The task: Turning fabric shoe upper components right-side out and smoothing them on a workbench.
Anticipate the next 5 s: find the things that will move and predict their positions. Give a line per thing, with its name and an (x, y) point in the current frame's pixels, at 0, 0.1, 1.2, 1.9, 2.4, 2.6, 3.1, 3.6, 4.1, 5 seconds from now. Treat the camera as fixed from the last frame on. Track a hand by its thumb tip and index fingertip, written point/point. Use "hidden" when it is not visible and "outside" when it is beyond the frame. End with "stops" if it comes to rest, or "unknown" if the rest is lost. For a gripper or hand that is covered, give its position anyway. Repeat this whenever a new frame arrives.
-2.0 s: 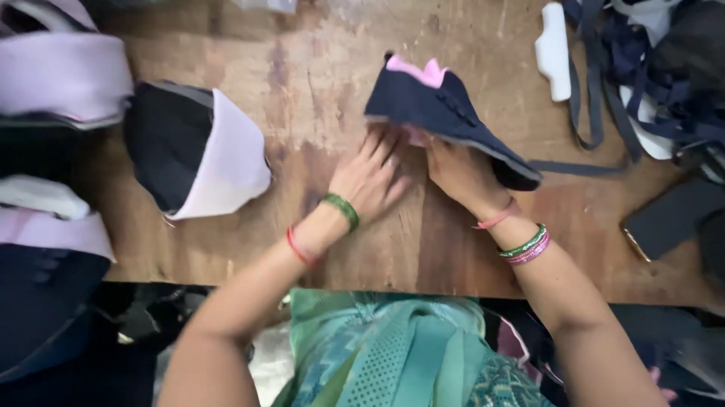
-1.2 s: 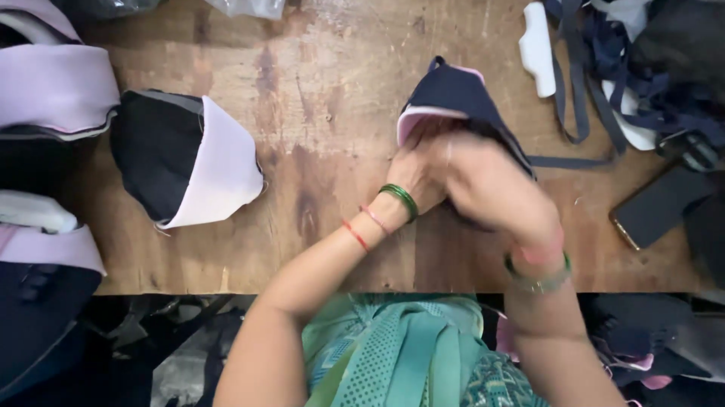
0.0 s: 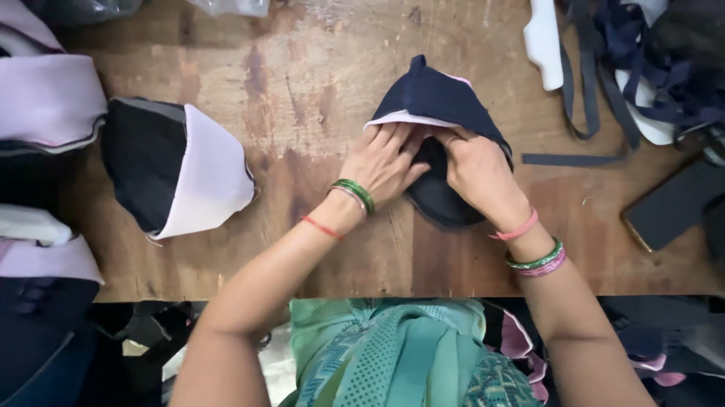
navy shoe upper with pink lining: (442, 119) (439, 118) (398, 151) (365, 122) (381, 137) (389, 118) (396, 108) (401, 110) (389, 100) (407, 118)
left hand: (434, 159)/(432, 118) (436, 160)/(430, 116) (394, 190)/(405, 163) (394, 129)/(400, 111) (412, 151)/(429, 125) (416, 146)/(431, 119) (428, 122)/(437, 107) (408, 133)/(425, 108) (413, 109)/(422, 88) (412, 150)/(419, 122)
right hand: (457, 149)/(435, 130) (454, 150)/(432, 132) (379, 162)/(373, 141) (405, 142)/(405, 135) (419, 153)/(411, 130) (427, 139)/(423, 124) (429, 121)/(421, 99) (420, 122)/(418, 102) (430, 125)/(427, 113) (413, 147)/(417, 95)

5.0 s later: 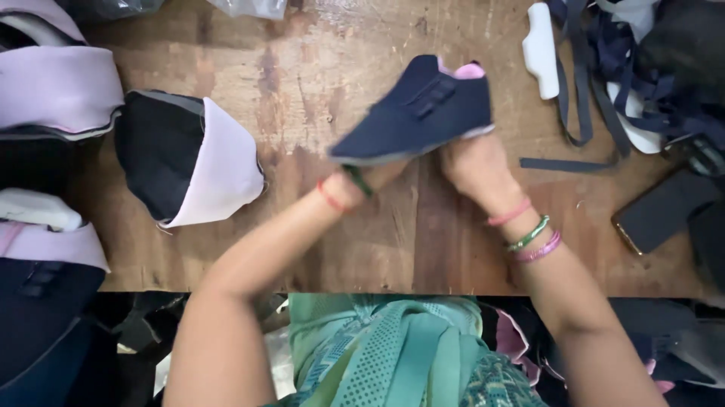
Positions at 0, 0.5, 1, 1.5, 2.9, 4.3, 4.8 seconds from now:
navy shoe upper with pink lining: (421, 113) (442, 116) (406, 99) (407, 87) (402, 94) (415, 120) (376, 81)
left hand: (424, 145)/(433, 117) (420, 167)/(436, 141) (355, 104)/(365, 86) (413, 109)/(424, 99) (417, 155)/(430, 130) (465, 122)/(467, 77) (396, 173)/(399, 151)
right hand: (426, 141)/(433, 89) (424, 120)/(438, 80) (420, 134)/(422, 101) (427, 126)/(446, 77) (405, 155)/(415, 99) (412, 197)/(428, 149) (398, 114)/(395, 93)

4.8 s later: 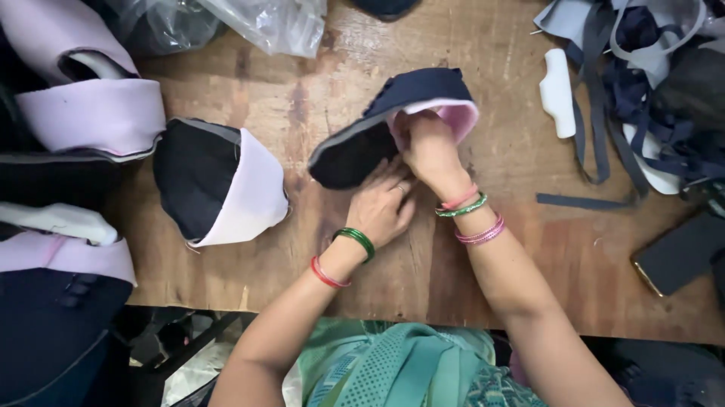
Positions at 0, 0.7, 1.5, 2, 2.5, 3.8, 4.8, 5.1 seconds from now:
navy shoe upper with pink lining: (397, 119) (387, 136) (470, 134) hidden hidden hidden hidden hidden
navy shoe upper with pink lining: (385, 8) (385, 8) (385, 8) (385, 8) outside (428, 178) (416, 117) (448, 186)
left hand: (411, 201)/(415, 182) (384, 141)/(383, 133) (374, 137)/(391, 123) outside (359, 361)/(403, 340) (425, 221)/(433, 179) (423, 198)/(421, 190) (429, 225)/(439, 210)
right hand: (415, 149)/(413, 130) (419, 179)/(408, 144) (509, 158)/(500, 133) (652, 268)/(654, 235) outside (468, 207)/(466, 156) (542, 166)/(546, 140) (454, 116)/(454, 107)

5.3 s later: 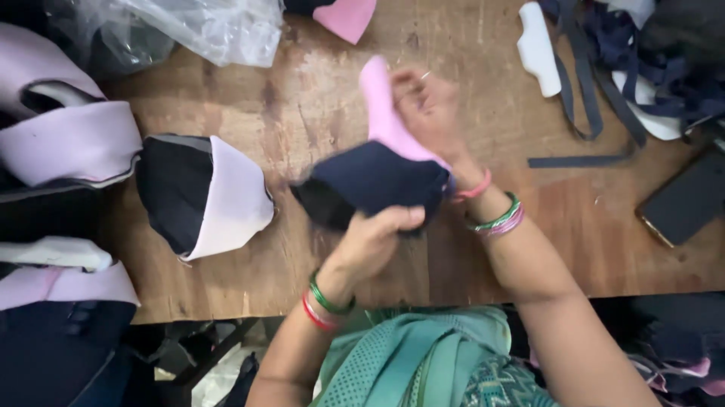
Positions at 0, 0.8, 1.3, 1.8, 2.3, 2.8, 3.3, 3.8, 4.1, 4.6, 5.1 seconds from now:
navy shoe upper with pink lining: (376, 175) (418, 103) (433, 93) (431, 76) (423, 76) (409, 83) (439, 32) (428, 40) (414, 98) (441, 60) (419, 81)
left hand: (411, 210)/(418, 197) (431, 132)/(434, 111) (428, 124)/(433, 113) (424, 133)/(424, 106) (433, 136)/(424, 91) (436, 119)/(429, 91) (438, 113)/(421, 75) (383, 90)/(410, 68) (387, 91)/(424, 78) (406, 97)/(435, 86) (418, 88)/(419, 83)
right hand: (396, 86)/(396, 82) (467, 133)/(457, 103) (471, 107)/(465, 91) (448, 120)/(451, 94) (433, 116)/(432, 97) (446, 134)/(446, 122) (407, 64)/(407, 52) (448, 84)/(446, 66) (415, 102)/(412, 81) (417, 100)/(410, 72) (413, 152)/(423, 133)

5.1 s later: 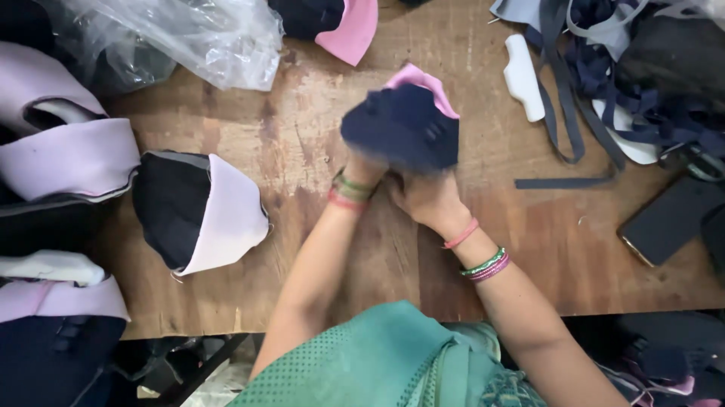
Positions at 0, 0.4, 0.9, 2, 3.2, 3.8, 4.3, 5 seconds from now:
navy shoe upper with pink lining: (404, 124) (397, 150) (404, 167) (398, 162) (437, 110) (426, 116) (438, 129) (439, 137)
left hand: (403, 125)/(404, 120) (364, 164)/(366, 150) (399, 183)/(404, 150) (399, 184)/(397, 157) (390, 148)/(400, 127) (390, 149)/(391, 122) (393, 141)/(399, 136) (410, 190)/(403, 154)
right hand: (399, 184)/(408, 166) (390, 193)/(389, 161) (409, 207)/(411, 170) (369, 200)/(374, 159) (420, 126)/(413, 112) (373, 133)/(381, 136) (402, 141)/(404, 116) (422, 170)/(409, 149)

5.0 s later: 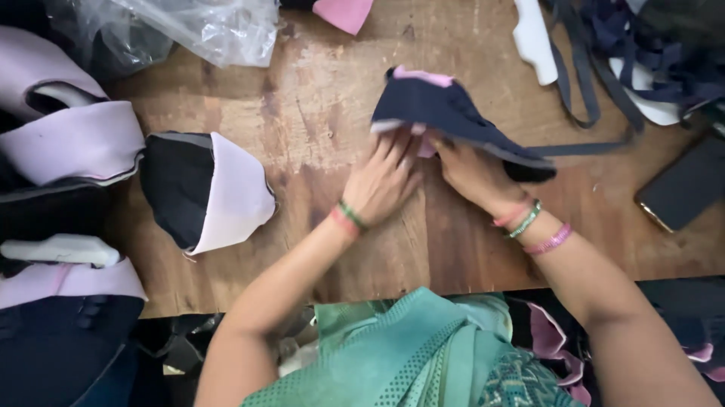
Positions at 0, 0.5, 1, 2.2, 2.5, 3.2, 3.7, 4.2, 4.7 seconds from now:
navy shoe upper with pink lining: (451, 119) (442, 138) (472, 129) (469, 118) (423, 149) (384, 125) (386, 121) (404, 121) (417, 135)
left hand: (421, 175)/(414, 138) (408, 146)/(417, 137) (444, 157)/(433, 110) (427, 204)/(417, 174) (422, 192)/(412, 173) (392, 132)/(398, 111) (412, 123)/(421, 110) (412, 129)/(420, 114) (428, 107)/(434, 82)
right hand: (434, 154)/(420, 132) (418, 173)/(408, 141) (462, 133)/(456, 124) (405, 112)/(405, 103) (394, 128)/(396, 112) (399, 157)/(400, 127) (426, 134)/(418, 111) (435, 138)/(431, 118) (440, 146)/(444, 124)

